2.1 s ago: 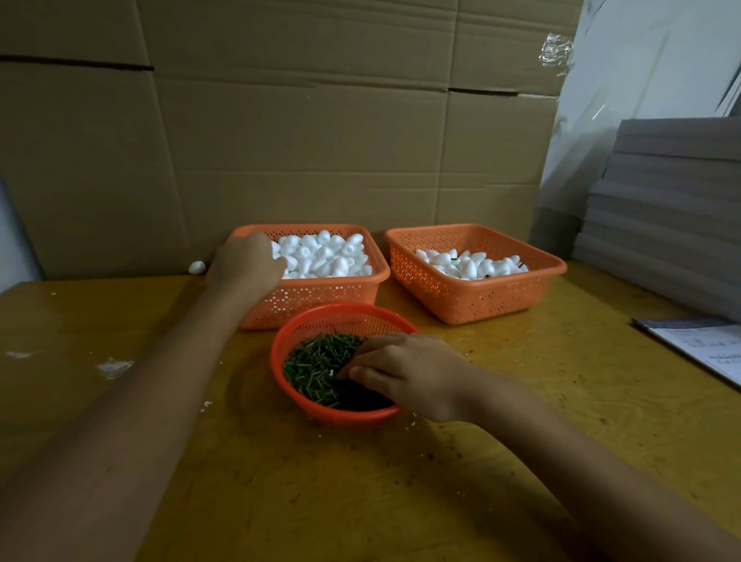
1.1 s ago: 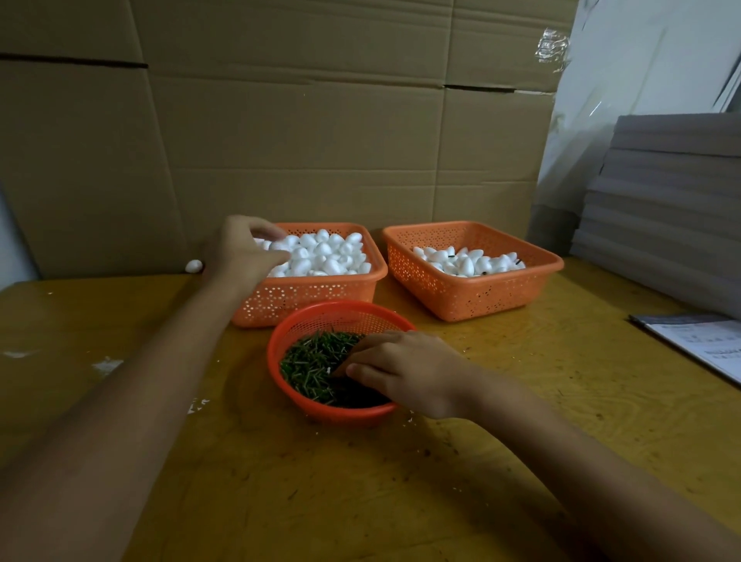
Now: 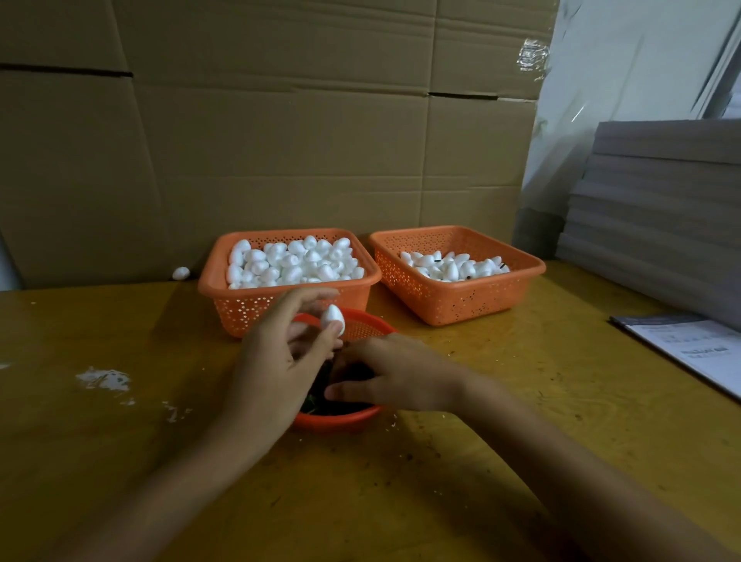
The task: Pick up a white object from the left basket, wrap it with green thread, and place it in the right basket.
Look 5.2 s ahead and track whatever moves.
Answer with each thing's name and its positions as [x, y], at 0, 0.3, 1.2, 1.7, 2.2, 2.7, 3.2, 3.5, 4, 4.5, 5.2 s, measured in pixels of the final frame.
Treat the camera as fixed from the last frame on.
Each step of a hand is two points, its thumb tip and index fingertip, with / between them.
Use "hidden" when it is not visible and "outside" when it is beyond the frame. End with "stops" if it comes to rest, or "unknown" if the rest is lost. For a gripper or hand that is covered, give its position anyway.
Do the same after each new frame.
white foam egg: [332, 319] [324, 327] [321, 326] [314, 315] [307, 309] [312, 320] [313, 325] [314, 324] [314, 314] stops
left hand: [336, 324]/[336, 295] [331, 329]/[332, 311] [328, 330]/[329, 315] [312, 317]/[316, 300] [312, 320]/[304, 293] [320, 343]/[308, 322] [322, 343]/[324, 313] [325, 342]/[324, 311] [325, 326]/[313, 303] [307, 310]/[305, 291] [314, 319]/[303, 307]
right hand: [327, 389]/[336, 386] [333, 391]/[333, 383] [337, 372]/[340, 370] [343, 349]/[341, 357] [347, 337]/[346, 344] [345, 340]/[343, 347] [355, 343]/[333, 344] [358, 343]/[333, 344] [353, 334]/[349, 329] [348, 334]/[350, 334] [360, 314]/[358, 314]

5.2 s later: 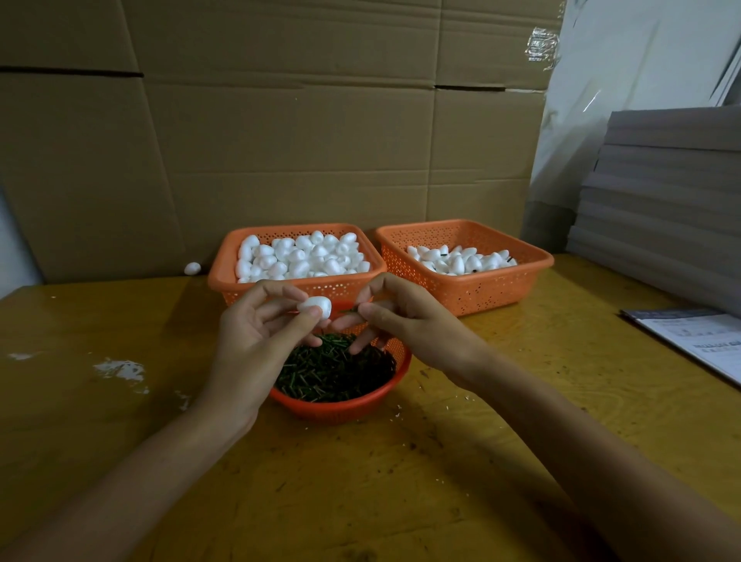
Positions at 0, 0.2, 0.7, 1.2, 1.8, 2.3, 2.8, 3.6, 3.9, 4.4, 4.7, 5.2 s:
white foam egg: [315, 307] [316, 307] [321, 313] [334, 309] hidden hidden hidden hidden hidden hidden hidden hidden
white foam egg: hidden hidden hidden hidden hidden hidden hidden hidden [283, 232] [363, 289] [334, 335] [322, 340]
left hand: [318, 311]/[308, 300] [323, 316]/[316, 295] [330, 325]/[324, 299] [339, 338]/[333, 292] [348, 343]/[357, 346] [346, 356]/[343, 365] [304, 252]/[305, 235] [311, 249]/[299, 274] [288, 236]/[274, 252] [361, 285]/[365, 282] [343, 346]/[323, 297] [334, 360]/[332, 329]
right hand: [364, 307]/[362, 306] [363, 305]/[362, 306] [355, 318]/[352, 311] [356, 319]/[360, 313] [458, 264]/[459, 263] [344, 346]/[364, 372] [341, 360]/[344, 366] [345, 360]/[343, 365] [345, 360]/[344, 365] [342, 374]/[338, 358] [340, 374]/[338, 355] [337, 370]/[337, 360]

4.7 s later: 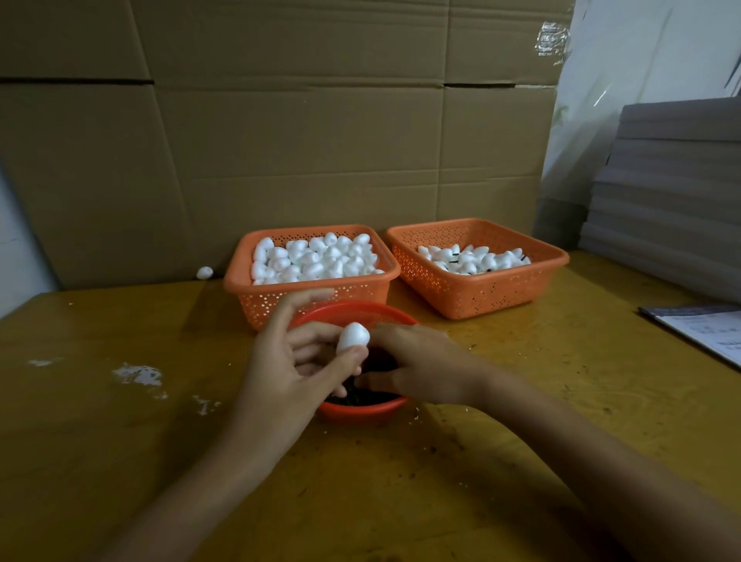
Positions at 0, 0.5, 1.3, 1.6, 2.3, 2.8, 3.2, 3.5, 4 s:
white foam egg: [353, 338] [341, 343] [341, 352] [337, 353] [321, 338] [315, 327] [322, 332] [335, 351] [402, 266]
short green stem: hidden hidden hidden hidden [358, 330] [354, 324] [348, 334] [353, 352] hidden
left hand: [363, 349]/[341, 300] [354, 363]/[352, 332] [349, 371]/[342, 342] [351, 373]/[346, 343] [324, 343]/[308, 330] [317, 343]/[307, 312] [325, 349]/[314, 318] [342, 365]/[332, 338] [354, 359]/[335, 312]
right hand: [358, 377]/[355, 357] [354, 373]/[353, 363] [352, 376]/[356, 369] [352, 373]/[354, 367] [370, 329]/[369, 330] [371, 332]/[367, 325] [366, 339]/[361, 330] [360, 354]/[365, 337] [415, 284]/[423, 277]

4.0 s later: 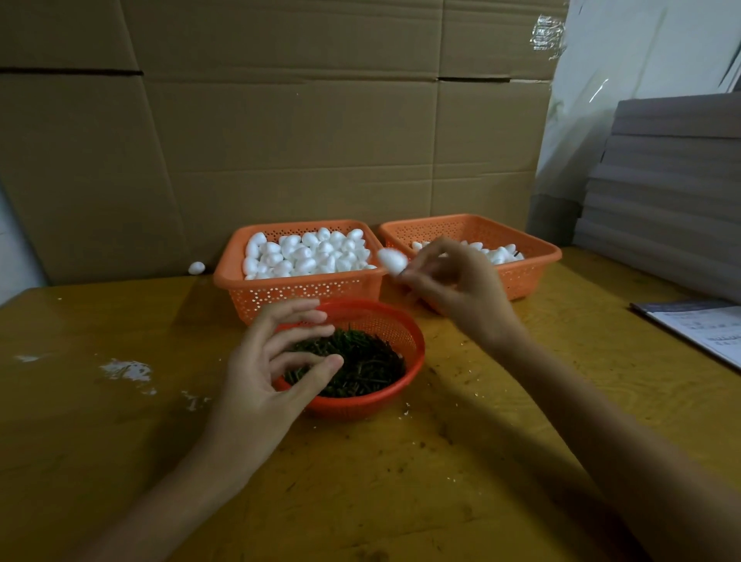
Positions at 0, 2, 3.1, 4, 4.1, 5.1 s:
white foam egg: hidden hidden [292, 248] [331, 330] [338, 334] [328, 325]
left hand: [342, 355]/[323, 307] [311, 257]/[292, 266] [294, 256]/[306, 240] [334, 349]/[335, 317] [339, 352]/[340, 320] [327, 345]/[329, 311]
right hand: [405, 279]/[414, 272] [333, 371]/[343, 384] [329, 375]/[348, 390] [335, 354]/[341, 333] [337, 354]/[343, 329] [337, 344]/[342, 337]

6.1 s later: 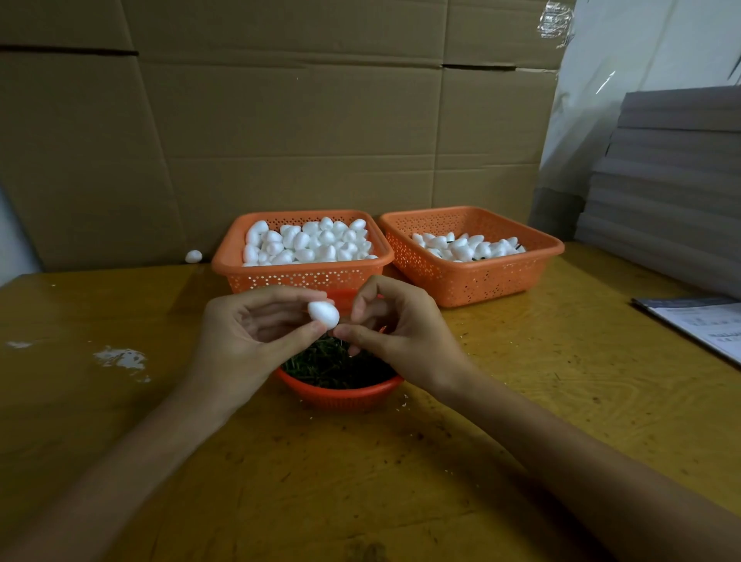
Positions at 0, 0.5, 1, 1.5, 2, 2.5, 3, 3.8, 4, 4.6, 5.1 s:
white foam egg: [324, 314] [419, 218] hidden hidden hidden hidden hidden hidden hidden hidden hidden
white foam egg: hidden hidden hidden hidden hidden hidden [323, 294] [309, 310] [312, 310] stops
left hand: [324, 330]/[324, 295] [331, 328]/[336, 307] [355, 366]/[345, 385] [352, 364]/[339, 377] [337, 248]/[329, 252] [310, 241]/[303, 239] [336, 313]/[329, 282] [318, 327]/[325, 291] [322, 327]/[322, 278] [322, 327]/[325, 294] [318, 324]/[316, 296]
right hand: [340, 334]/[359, 322] [420, 249]/[429, 244] [504, 245]/[503, 251] [349, 355]/[349, 368] [346, 356]/[341, 360] [344, 355]/[341, 361] [347, 368]/[331, 364] [364, 310]/[361, 303] [365, 304]/[361, 304] [367, 314]/[365, 305] [373, 308]/[358, 310]

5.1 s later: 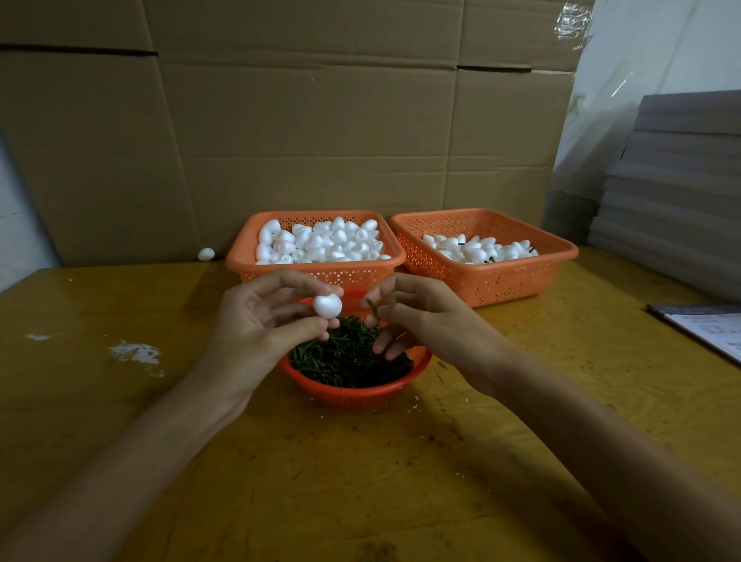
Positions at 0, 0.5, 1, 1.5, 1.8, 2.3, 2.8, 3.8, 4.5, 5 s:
white foam egg: [328, 306] [327, 315] [332, 315] [330, 302] [324, 298] [340, 317] [343, 323] hidden hidden hidden
short green stem: [372, 308] [375, 305] [366, 322] [359, 310] [355, 309] [357, 330] [353, 340] hidden hidden hidden
left hand: [332, 324]/[331, 295] [326, 333]/[336, 319] [342, 333]/[343, 296] [331, 308]/[330, 284] [326, 307]/[311, 287] [342, 331]/[337, 306] [345, 336]/[343, 307] [366, 364]/[360, 374] unknown
right hand: [386, 309]/[371, 311] [382, 310]/[376, 306] [369, 324]/[374, 318] [372, 318]/[371, 309] [368, 316]/[375, 304] [365, 328]/[381, 313] [360, 339]/[379, 319] [358, 349]/[366, 363] [356, 351]/[353, 358] [355, 352]/[350, 356]

